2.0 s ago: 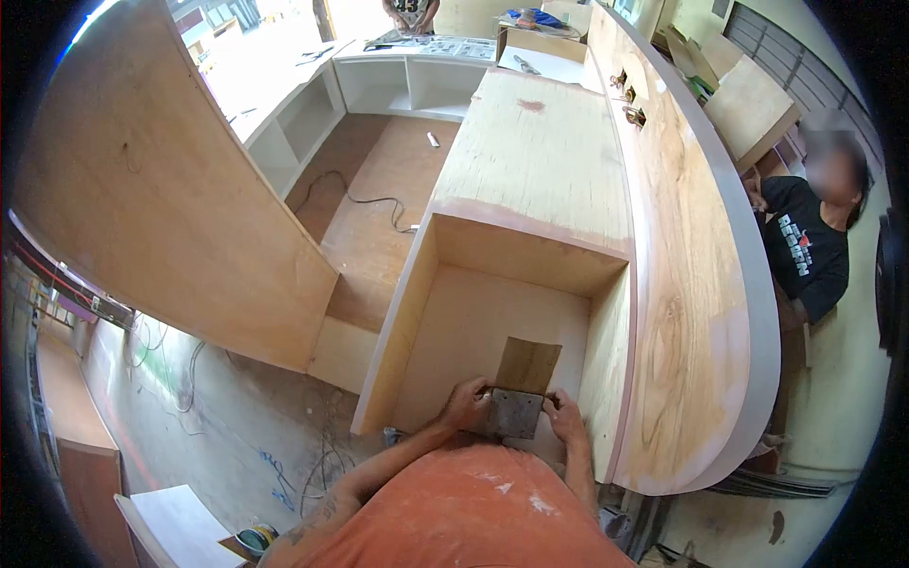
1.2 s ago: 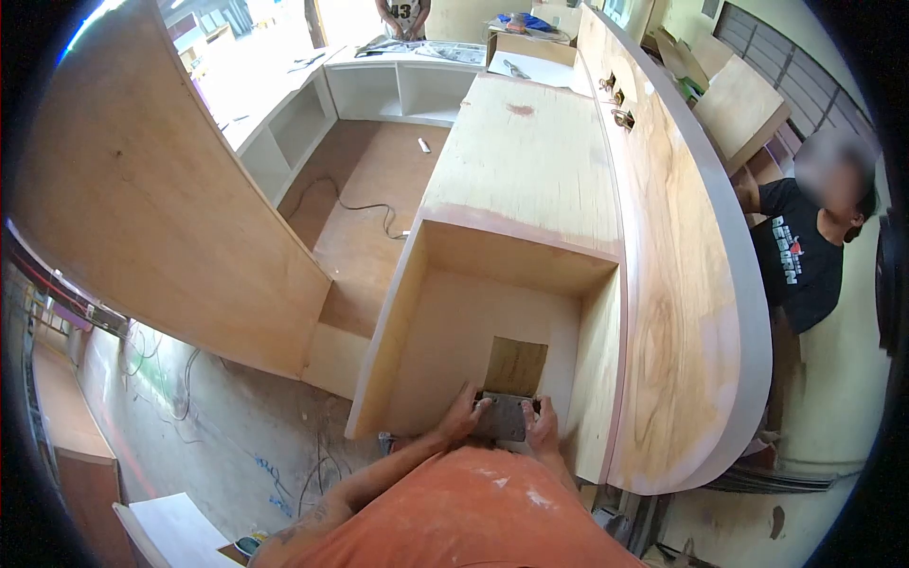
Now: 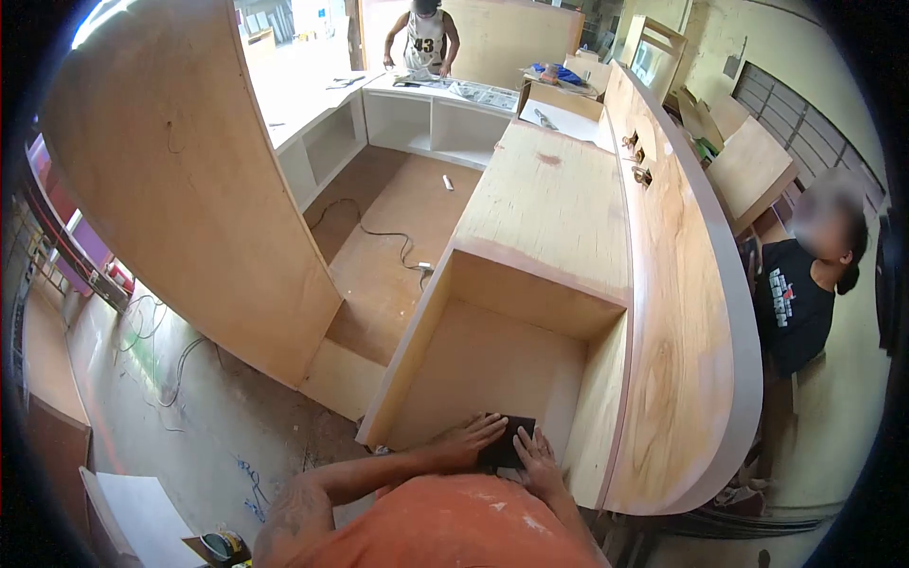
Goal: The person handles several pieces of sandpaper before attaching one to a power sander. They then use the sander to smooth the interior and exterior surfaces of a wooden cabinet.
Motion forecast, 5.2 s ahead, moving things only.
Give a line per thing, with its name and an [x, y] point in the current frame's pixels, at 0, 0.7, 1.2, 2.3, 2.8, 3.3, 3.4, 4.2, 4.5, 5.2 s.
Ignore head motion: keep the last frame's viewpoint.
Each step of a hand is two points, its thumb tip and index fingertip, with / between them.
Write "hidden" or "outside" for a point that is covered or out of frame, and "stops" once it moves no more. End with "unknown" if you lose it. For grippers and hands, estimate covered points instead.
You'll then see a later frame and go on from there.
grey corded palm sander: [503, 463] [500, 448] [497, 447] stops
left hand: [484, 468]/[509, 432] [489, 438]/[492, 433] [489, 432]/[491, 427] [486, 431]/[493, 426] [490, 437]/[497, 430] [481, 435]/[486, 429] [482, 431]/[486, 427] [506, 433]/[511, 427] [500, 437]/[513, 433] [506, 433]/[504, 426]
right hand: [516, 468]/[514, 437] [522, 440]/[514, 428] [518, 435]/[516, 432] [503, 435]/[507, 431] [511, 438]/[508, 430] [517, 440]/[509, 430] [516, 439]/[509, 429] [524, 434]/[519, 428] [509, 450]/[510, 453] [505, 446]/[505, 447]

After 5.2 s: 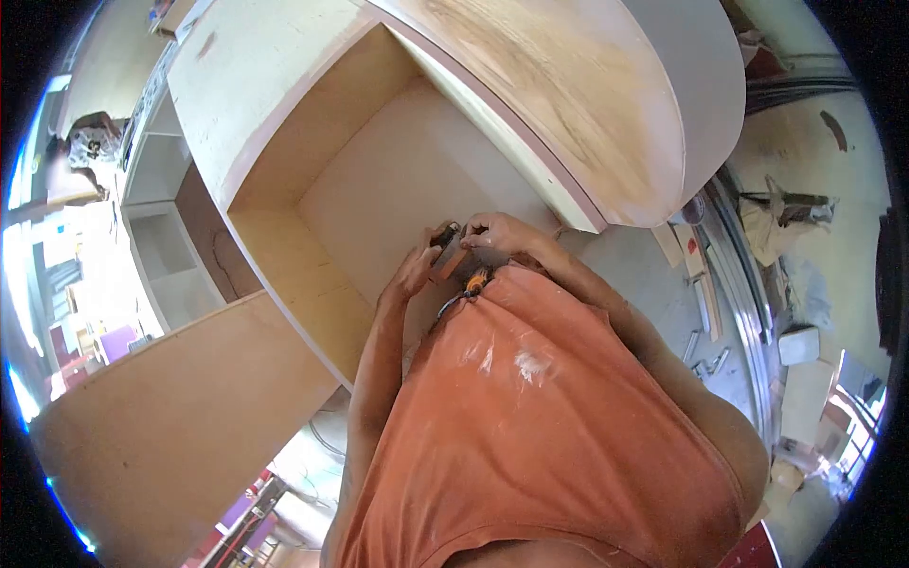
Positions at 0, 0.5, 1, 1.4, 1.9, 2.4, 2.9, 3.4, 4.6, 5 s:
grey corded palm sander: [457, 260] [457, 261] [458, 260] [462, 262] [454, 260] [453, 258] [456, 260] [462, 260] [539, 267] [526, 207]
left hand: [444, 241]/[443, 229] [444, 243]/[445, 233] [445, 241]/[446, 223] [446, 238]/[446, 221] [449, 239]/[447, 225] [453, 245]/[455, 226] [451, 242]/[456, 230] [454, 249]/[450, 228] [248, 189]/[217, 181] [234, 173]/[219, 184]
right hand: [465, 242]/[468, 240] [463, 247]/[465, 242] [462, 248]/[466, 240] [462, 247]/[468, 238] [465, 244]/[473, 240] [461, 239]/[441, 211] [470, 238]/[446, 230] [479, 244]/[471, 226] [560, 278]/[592, 217] [542, 213]/[547, 156]

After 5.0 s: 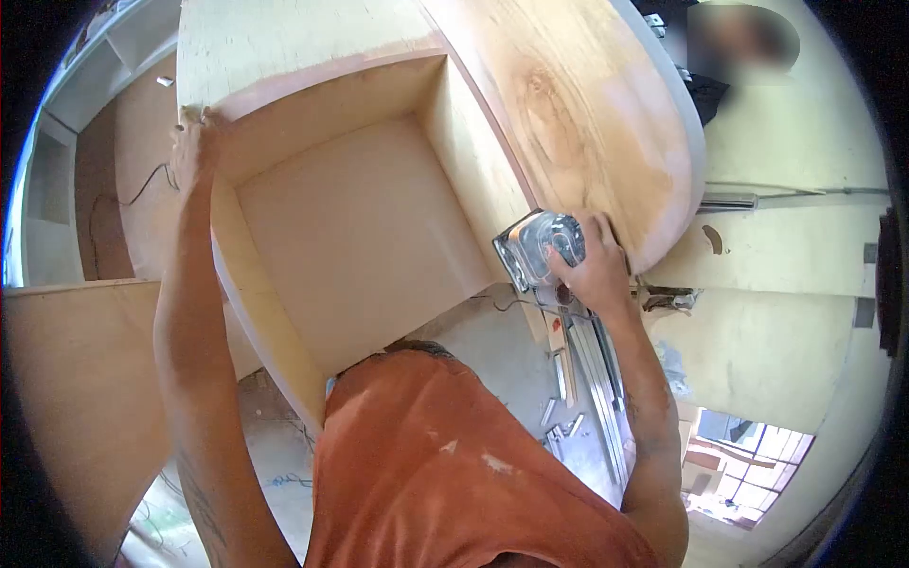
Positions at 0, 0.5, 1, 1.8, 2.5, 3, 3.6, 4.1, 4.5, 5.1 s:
grey corded palm sander: [538, 248] [474, 121] [429, 45] [418, 27] [420, 30] [473, 131] [455, 87] [493, 161] [544, 266] [493, 178]
right hand: [551, 255]/[568, 216] [485, 100]/[505, 68] [430, 19]/outside [413, 4]/outside [416, 4]/outside [484, 115]/[504, 82] [459, 64]/[479, 37] [506, 145]/[527, 107] [558, 263]/[577, 224] [502, 166]/[522, 124]

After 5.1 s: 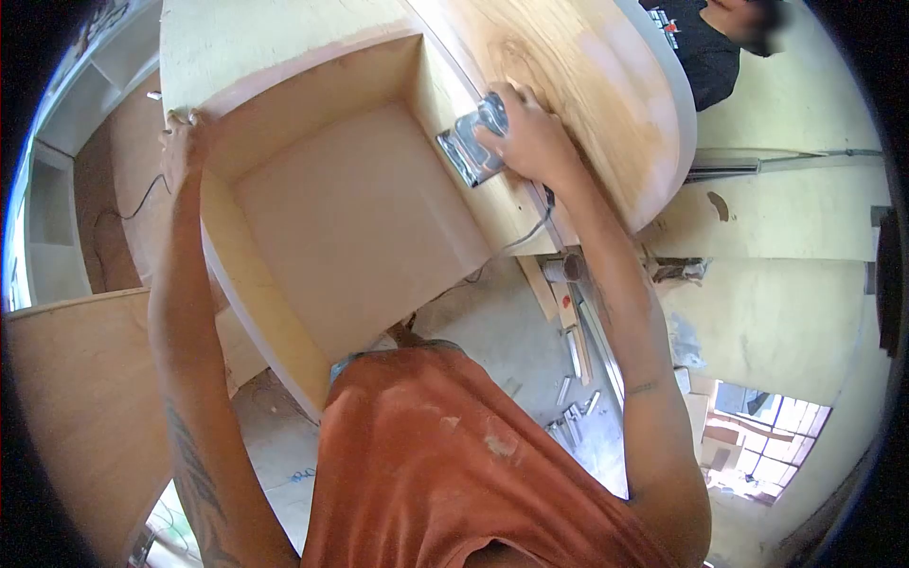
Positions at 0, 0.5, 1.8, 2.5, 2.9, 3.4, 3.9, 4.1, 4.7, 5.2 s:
grey corded palm sander: [473, 143] [542, 250] [443, 90] [550, 261] [512, 193] [419, 47] [390, 10] [364, 23] [265, 61] [378, 21]
right hand: [481, 130]/[498, 87] [560, 258]/[576, 217] [451, 67]/[470, 39] [564, 265]/[580, 226] [529, 187]/[544, 148] [423, 22]/outside outside outside [247, 48]/[262, 7] outside

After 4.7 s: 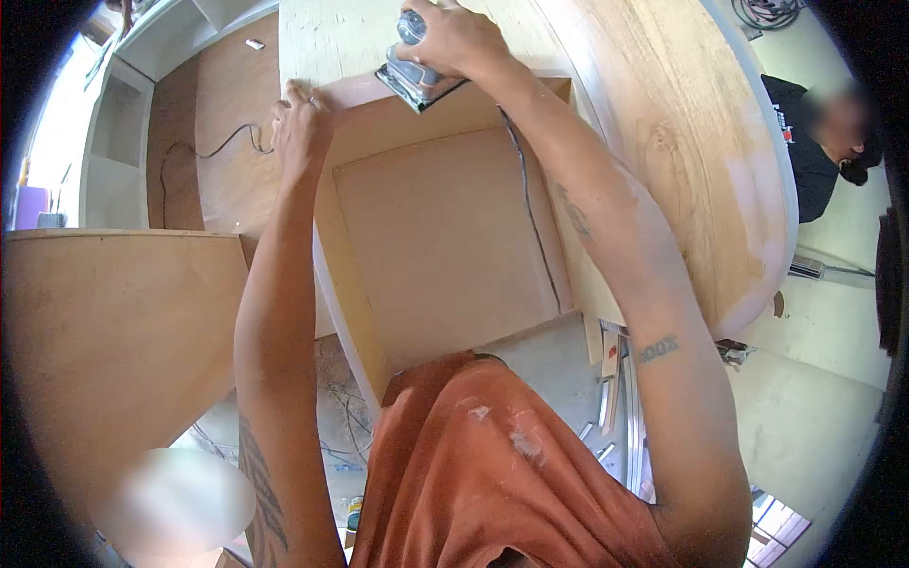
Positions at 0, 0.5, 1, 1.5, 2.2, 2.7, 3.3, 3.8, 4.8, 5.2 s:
grey corded palm sander: [416, 68] [529, 55] [415, 53] [360, 78] [339, 93] [307, 99] [282, 95] [297, 96] [342, 93] [465, 66]
left hand: [316, 89]/[286, 83] [319, 87]/[287, 84] [304, 96]/[288, 88] [286, 94]/[277, 95] [307, 145]/[303, 142] [309, 187]/[300, 176] [313, 182]/[306, 174] [315, 188]/[308, 179] [313, 182]/[302, 172] [319, 180]/[303, 176]
right hand: [400, 49]/[419, 6] [532, 32]/[548, 3] [409, 27]/outside [347, 56]/[358, 15] [330, 78]/[316, 42] [291, 84]/[278, 47] [265, 80]/[254, 53] [285, 86]/[264, 59] [340, 79]/[314, 54] [471, 54]/[456, 20]

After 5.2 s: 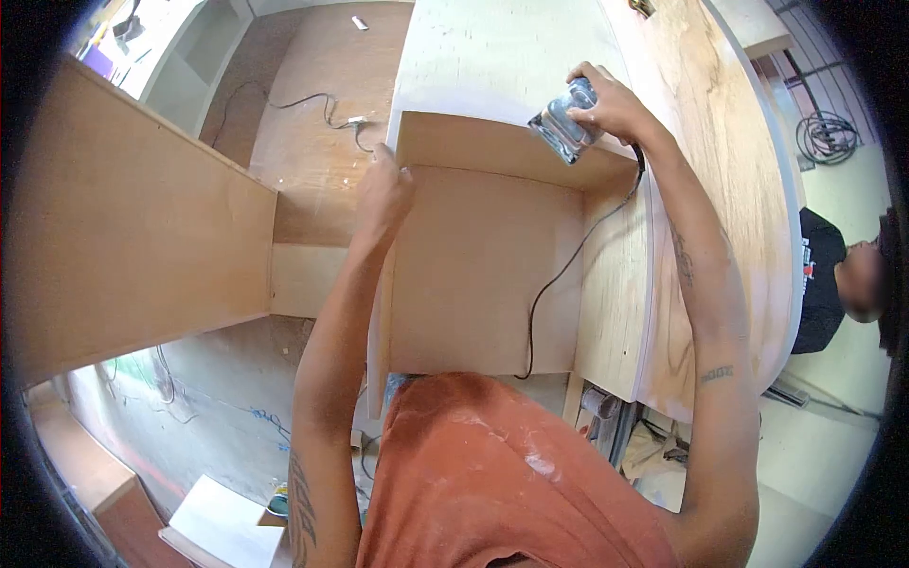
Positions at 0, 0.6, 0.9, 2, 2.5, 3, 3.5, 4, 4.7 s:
grey corded palm sander: [565, 122] [462, 91] [431, 94] [580, 132] [510, 124] [479, 107] [596, 131] [482, 84] [533, 113]
left hand: [401, 167]/[386, 158] [392, 164]/[387, 164] [392, 163]/[386, 159] [395, 163]/[386, 160] [393, 164]/[385, 163] [396, 169]/[388, 155] [422, 138]/[427, 95] [406, 133]/[389, 89] [428, 80]/[412, 92]
right hand: [575, 114]/[572, 79] [464, 73]/[464, 37] [427, 76]/[420, 38] [601, 134]/[578, 101] [527, 122]/[503, 92] [487, 95]/[474, 65] [598, 111]/[618, 90] [481, 62]/[506, 38] [532, 92]/[554, 72]

